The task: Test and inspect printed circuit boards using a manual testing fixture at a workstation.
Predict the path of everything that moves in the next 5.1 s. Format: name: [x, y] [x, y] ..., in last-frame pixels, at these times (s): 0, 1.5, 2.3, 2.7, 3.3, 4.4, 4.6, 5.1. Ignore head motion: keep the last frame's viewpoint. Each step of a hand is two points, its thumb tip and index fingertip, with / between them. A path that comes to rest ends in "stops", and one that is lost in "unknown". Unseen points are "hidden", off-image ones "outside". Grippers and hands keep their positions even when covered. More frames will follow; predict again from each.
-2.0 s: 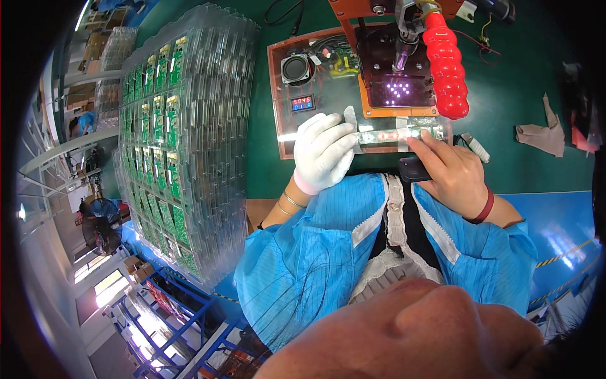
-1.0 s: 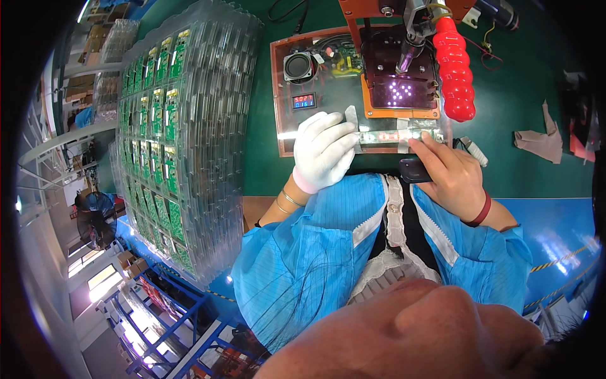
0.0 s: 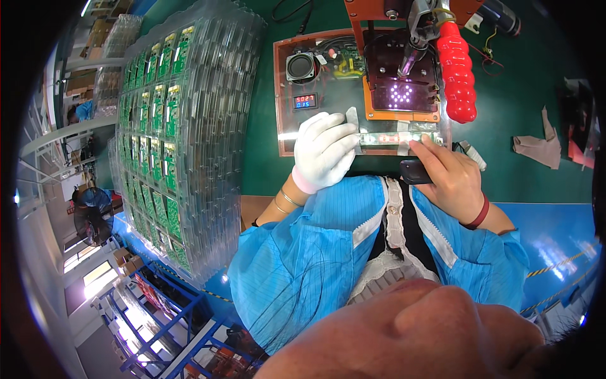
black handheld device: [414, 172] [452, 150] [449, 150] [434, 151] [437, 150] [442, 153] [446, 152] [461, 140]
right hand: [416, 180]/[414, 141] [466, 127]/[431, 144] [460, 125]/[435, 150] [442, 132]/[411, 123] [442, 135]/[415, 123] [451, 135]/[423, 135] [456, 136]/[426, 132] [442, 148]/[449, 116]

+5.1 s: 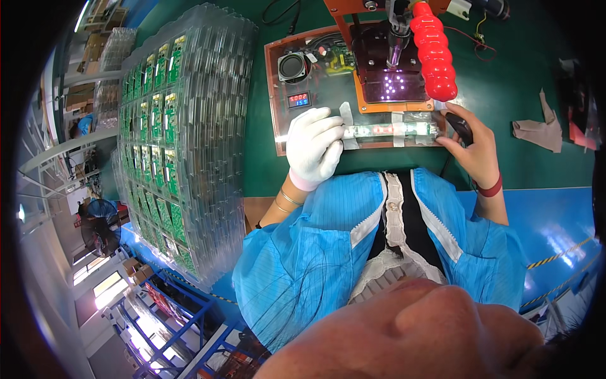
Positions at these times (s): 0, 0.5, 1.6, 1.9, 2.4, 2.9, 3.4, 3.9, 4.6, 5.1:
black handheld device: [459, 129] [455, 138] [526, 105] outside hidden hidden hidden hidden hidden hidden
red-handled toggle clamp lever: [434, 52] [434, 52] [457, 31] outside hidden hidden hidden hidden hidden hidden
green circuit board: [393, 86] [393, 86] [393, 86] [393, 86] [404, 91] [208, 84] [126, 108] hidden hidden hidden
left hand: [343, 142]/[343, 129] [339, 138]/[341, 128] [291, 118]/[277, 96] [371, 119]/[369, 88] [395, 124]/[398, 105] [365, 129]/[389, 123] [117, 118]/[116, 113] [139, 80]/[138, 74] [133, 42]/[128, 41] [266, 40]/[276, 14]
right hand: [441, 138]/[446, 105] [439, 144]/[440, 120] [432, 28]/outside unknown

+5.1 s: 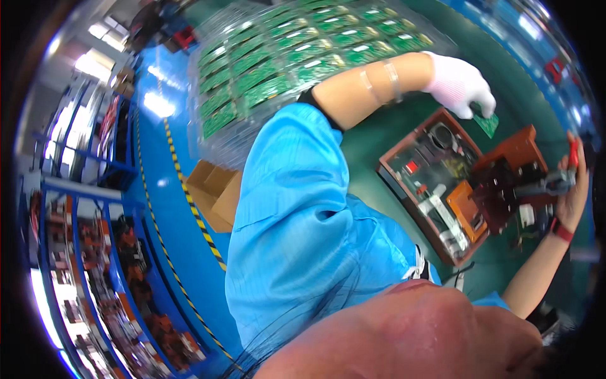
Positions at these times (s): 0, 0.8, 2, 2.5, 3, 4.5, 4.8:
black handheld device: [587, 156] hidden hidden [529, 287] [482, 266] [482, 272] [483, 272]
red-handled toggle clamp lever: [573, 154] hidden hidden [515, 227] stops
green circuit board: [487, 123] [460, 209] stops
left hand: [467, 115]/[483, 114] [449, 205]/[465, 208] [426, 184]/[438, 178] [405, 160]/[422, 140] [407, 158]/[429, 140] [408, 154]/[423, 144] [408, 154]/[422, 145]
right hand: [579, 152]/[574, 131] [579, 131]/[569, 125] unknown

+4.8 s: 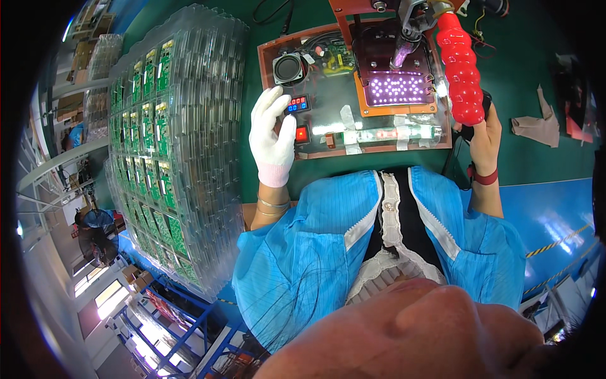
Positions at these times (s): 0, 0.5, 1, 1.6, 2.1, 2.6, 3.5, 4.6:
black handheld device: [479, 112] [479, 111] [465, 138] [489, 105] [483, 100] [478, 117] [482, 99] [481, 98]
right hand: [474, 105]/[463, 91] [473, 106]/[463, 91] [458, 137]/[444, 118] [483, 109]/[491, 78] [473, 111]/[477, 78] [471, 110]/[461, 96] [473, 104]/[480, 78] [472, 106]/[477, 79]

